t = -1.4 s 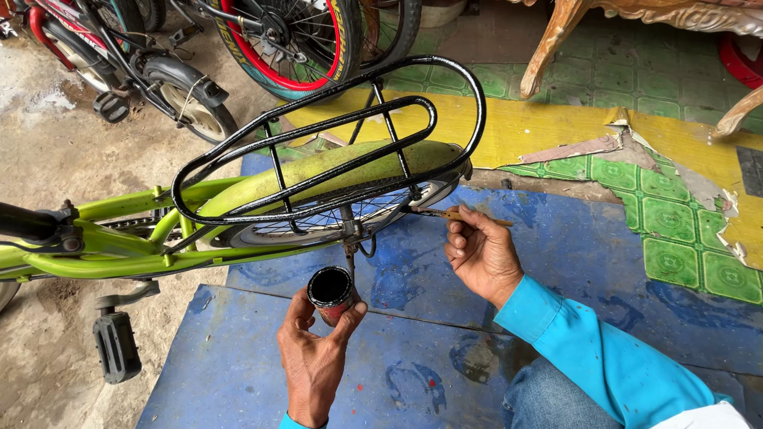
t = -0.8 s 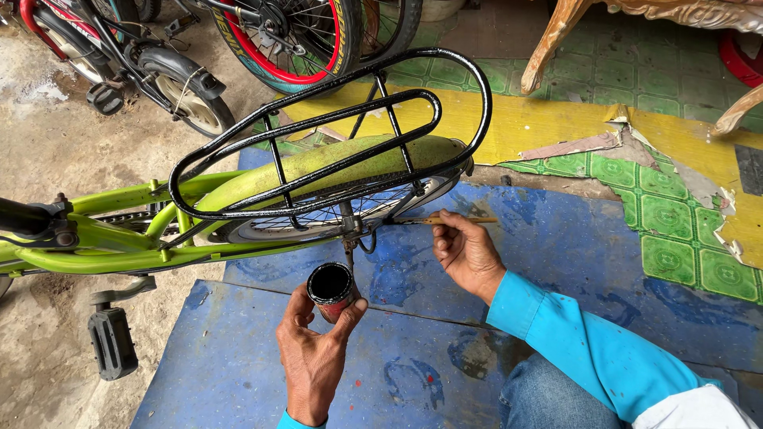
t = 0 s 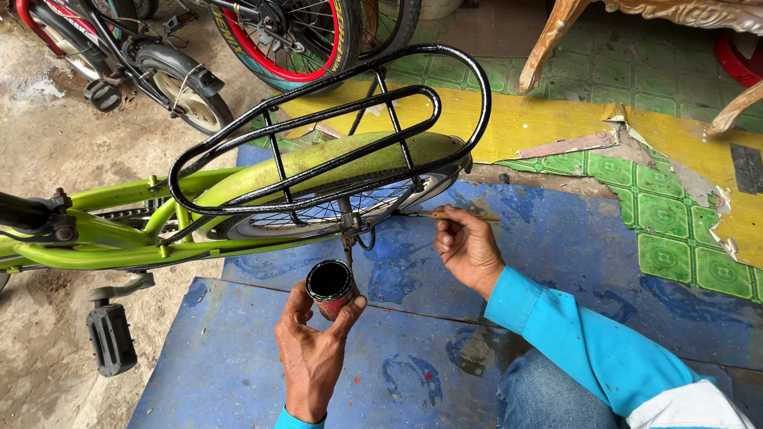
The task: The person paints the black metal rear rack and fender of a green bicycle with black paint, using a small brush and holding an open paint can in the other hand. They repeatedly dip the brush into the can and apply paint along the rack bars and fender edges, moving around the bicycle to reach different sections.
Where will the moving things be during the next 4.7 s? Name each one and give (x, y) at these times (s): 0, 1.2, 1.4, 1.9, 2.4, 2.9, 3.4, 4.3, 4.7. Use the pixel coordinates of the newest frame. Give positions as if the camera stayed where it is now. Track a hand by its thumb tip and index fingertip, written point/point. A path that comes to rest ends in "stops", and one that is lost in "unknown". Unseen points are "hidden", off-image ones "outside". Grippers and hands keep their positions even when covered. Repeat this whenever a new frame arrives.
small open can of black paint: (331, 288) (332, 288) (333, 287) (342, 281) (355, 268) (357, 258) (348, 260) (325, 280) (306, 291)
small wooden-handled paintbrush: (446, 216) (429, 234) (442, 240) (423, 279) (424, 267) (422, 267) (422, 265) (445, 254) (424, 258)
left hand: (363, 300)/(333, 279) (365, 300)/(329, 276) (362, 299)/(329, 276) (371, 293)/(339, 268) (384, 279)/(345, 257) (386, 269)/(341, 246) (378, 270)/(333, 249) (355, 290)/(318, 266) (339, 304)/(318, 284)
right hand: (452, 208)/(447, 212) (427, 229)/(421, 234) (433, 239)/(426, 241) (418, 282)/(404, 266) (427, 269)/(410, 254) (430, 266)/(411, 256) (426, 265)/(408, 252) (431, 252)/(428, 246) (417, 250)/(412, 252)

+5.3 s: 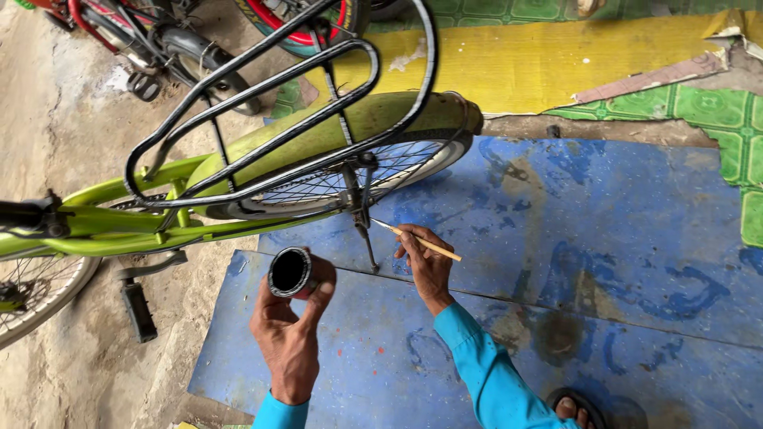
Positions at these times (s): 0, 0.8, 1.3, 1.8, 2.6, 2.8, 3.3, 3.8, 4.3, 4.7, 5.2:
small open can of black paint: (296, 273) (320, 267) (316, 269) (306, 271) (304, 272) (311, 269) (329, 261) (342, 252) stops
small wooden-handled paintbrush: (415, 240) (439, 233) (437, 231) (431, 229) (426, 235) (427, 233) (446, 220) (482, 234) (434, 254) (425, 263) (417, 255)
left hand: (328, 286)/(301, 257) (355, 279)/(333, 263) (349, 283)/(326, 263) (340, 284)/(316, 258) (335, 284)/(309, 255) (344, 282)/(321, 261) (363, 274)/(336, 253) (374, 263)/(347, 242) stops
right hand: (404, 230)/(398, 223) (427, 225)/(420, 220) (431, 226)/(422, 225) (426, 222)/(418, 224) (421, 227)/(415, 227) (420, 225)/(413, 221) (432, 217)/(427, 211) (469, 222)/(465, 218) (426, 251)/(426, 237) (417, 258)/(414, 245) (410, 254)/(409, 238)

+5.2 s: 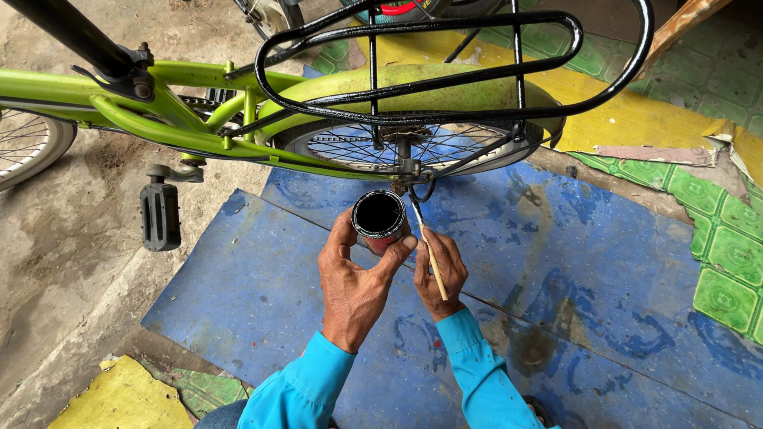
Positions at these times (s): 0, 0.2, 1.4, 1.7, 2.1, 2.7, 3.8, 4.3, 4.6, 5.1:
small open can of black paint: (380, 220) (381, 220) (379, 221) (379, 221) (373, 215) (370, 219) (389, 236) (428, 263) (432, 264) (429, 257)
small wooden-handled paintbrush: (428, 245) (434, 250) (447, 257) (452, 249) (439, 247) (416, 236) (588, 295) (499, 273) (497, 270) (505, 274)
left hand: (412, 243)/(384, 213) (412, 242)/(383, 209) (412, 242)/(388, 214) (412, 241)/(388, 213) (406, 234)/(378, 206) (404, 238)/(374, 207) (413, 260)/(381, 218) (445, 298)/(423, 236) (448, 299)/(426, 238) (447, 291)/(423, 234)
right hand: (421, 244)/(426, 227) (427, 246)/(431, 230) (441, 244)/(441, 233) (444, 236)/(446, 225) (431, 237)/(432, 225) (399, 232)/(414, 208) (558, 275)/(548, 257) (458, 262)/(460, 251) (458, 262)/(459, 252) (464, 259)/(464, 247)

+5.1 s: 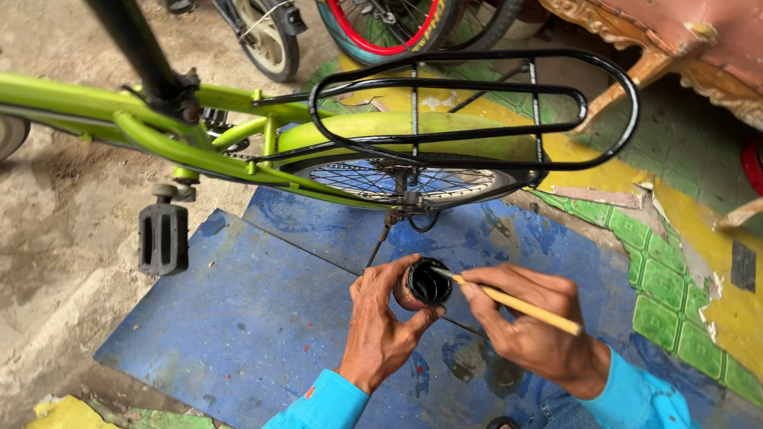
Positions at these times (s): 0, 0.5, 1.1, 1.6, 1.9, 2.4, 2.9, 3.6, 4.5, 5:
small open can of black paint: (423, 284) (374, 232) (398, 220) (401, 220) (403, 219) (402, 219) (404, 219) (403, 219) (398, 226) (398, 227)
small wooden-handled paintbrush: (505, 300) (500, 240) (478, 219) (484, 211) (483, 204) (484, 228) (480, 232) (480, 236) hidden hidden
left hand: (440, 316)/(418, 261) (403, 252)/(358, 217) (427, 241)/(381, 205) (432, 240)/(384, 204) (431, 239)/(384, 202) (431, 238)/(383, 201) (435, 240)/(385, 202) (434, 242)/(384, 202) (430, 247)/(378, 206) (430, 247)/(376, 208)
right hand: (467, 286)/(467, 275) (480, 241)/(477, 232) (463, 221)/(460, 207) (467, 216)/(466, 202) (465, 211)/(469, 198) (463, 227)/(462, 215) (457, 228)/(460, 224) (457, 236)/(466, 230) (444, 257)/(444, 246) (446, 254)/(447, 245)

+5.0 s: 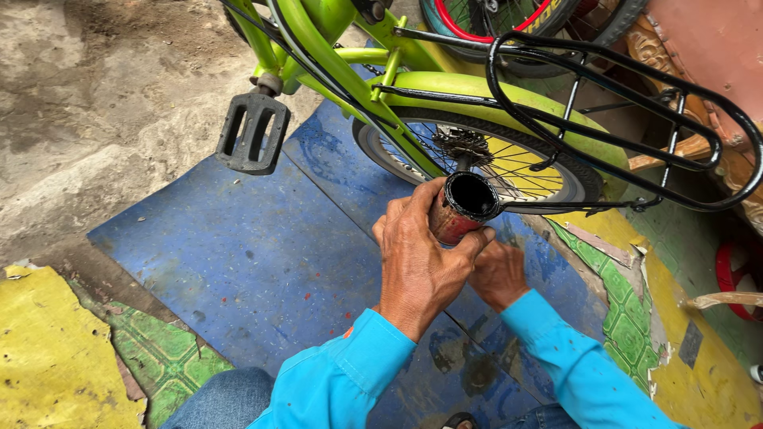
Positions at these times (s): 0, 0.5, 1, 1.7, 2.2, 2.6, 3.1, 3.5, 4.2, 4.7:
small open can of black paint: (463, 209) (459, 207) (435, 210) (378, 195) (372, 194) (376, 192) (371, 194) (370, 194) (380, 200) (391, 204)
small wooden-handled paintbrush: hidden (497, 283) (489, 268) (498, 245) (511, 245) (547, 263) (537, 231) (514, 227) (495, 225) (496, 227)
left hand: (489, 237)/(446, 183) (488, 237)/(444, 184) (459, 237)/(422, 189) (402, 223)/(381, 188) (394, 222)/(377, 189) (396, 221)/(381, 190) (392, 222)/(375, 189) (391, 223)/(375, 191) (402, 227)/(384, 191) (414, 232)/(397, 198)
right hand: (460, 251)/(463, 243) (485, 267)/(484, 254) (486, 275)/(478, 257) (490, 244)/(490, 234) (503, 243)/(502, 230) (544, 261)/(539, 246) (557, 236)/(543, 239) (531, 225)/(518, 231) (506, 210)/(492, 214) (507, 207)/(493, 213)

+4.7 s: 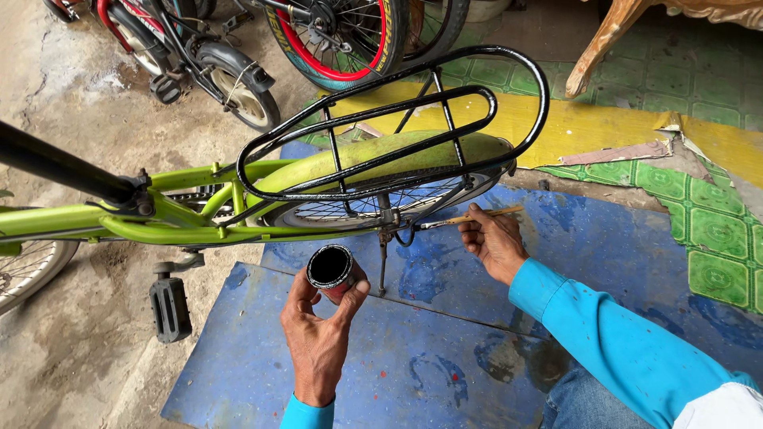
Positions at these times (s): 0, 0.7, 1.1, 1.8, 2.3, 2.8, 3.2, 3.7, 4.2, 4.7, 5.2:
small open can of black paint: (333, 273) (342, 270) (345, 270) (346, 270) (342, 272) (341, 273) (340, 271) (343, 272) (351, 268) stops
small wooden-handled paintbrush: (469, 218) (462, 224) (460, 226) (458, 230) (465, 231) (474, 223) (478, 239) (471, 249) (510, 248) (551, 257) (553, 245)
left hand: (364, 285)/(339, 263) (375, 283)/(346, 261) (378, 284)/(349, 261) (378, 284)/(351, 261) (375, 285)/(346, 260) (373, 287)/(343, 262) (373, 284)/(344, 262) (376, 285)/(345, 261) stops
right hand: (465, 196)/(459, 207) (453, 205)/(447, 210) (447, 213)/(440, 213) (447, 219)/(440, 220) (460, 214)/(453, 222) (472, 207)/(466, 216) (473, 233)/(467, 236) (461, 250)/(461, 235) (499, 243)/(501, 229) (543, 245)/(542, 233) (540, 231)/(540, 220)

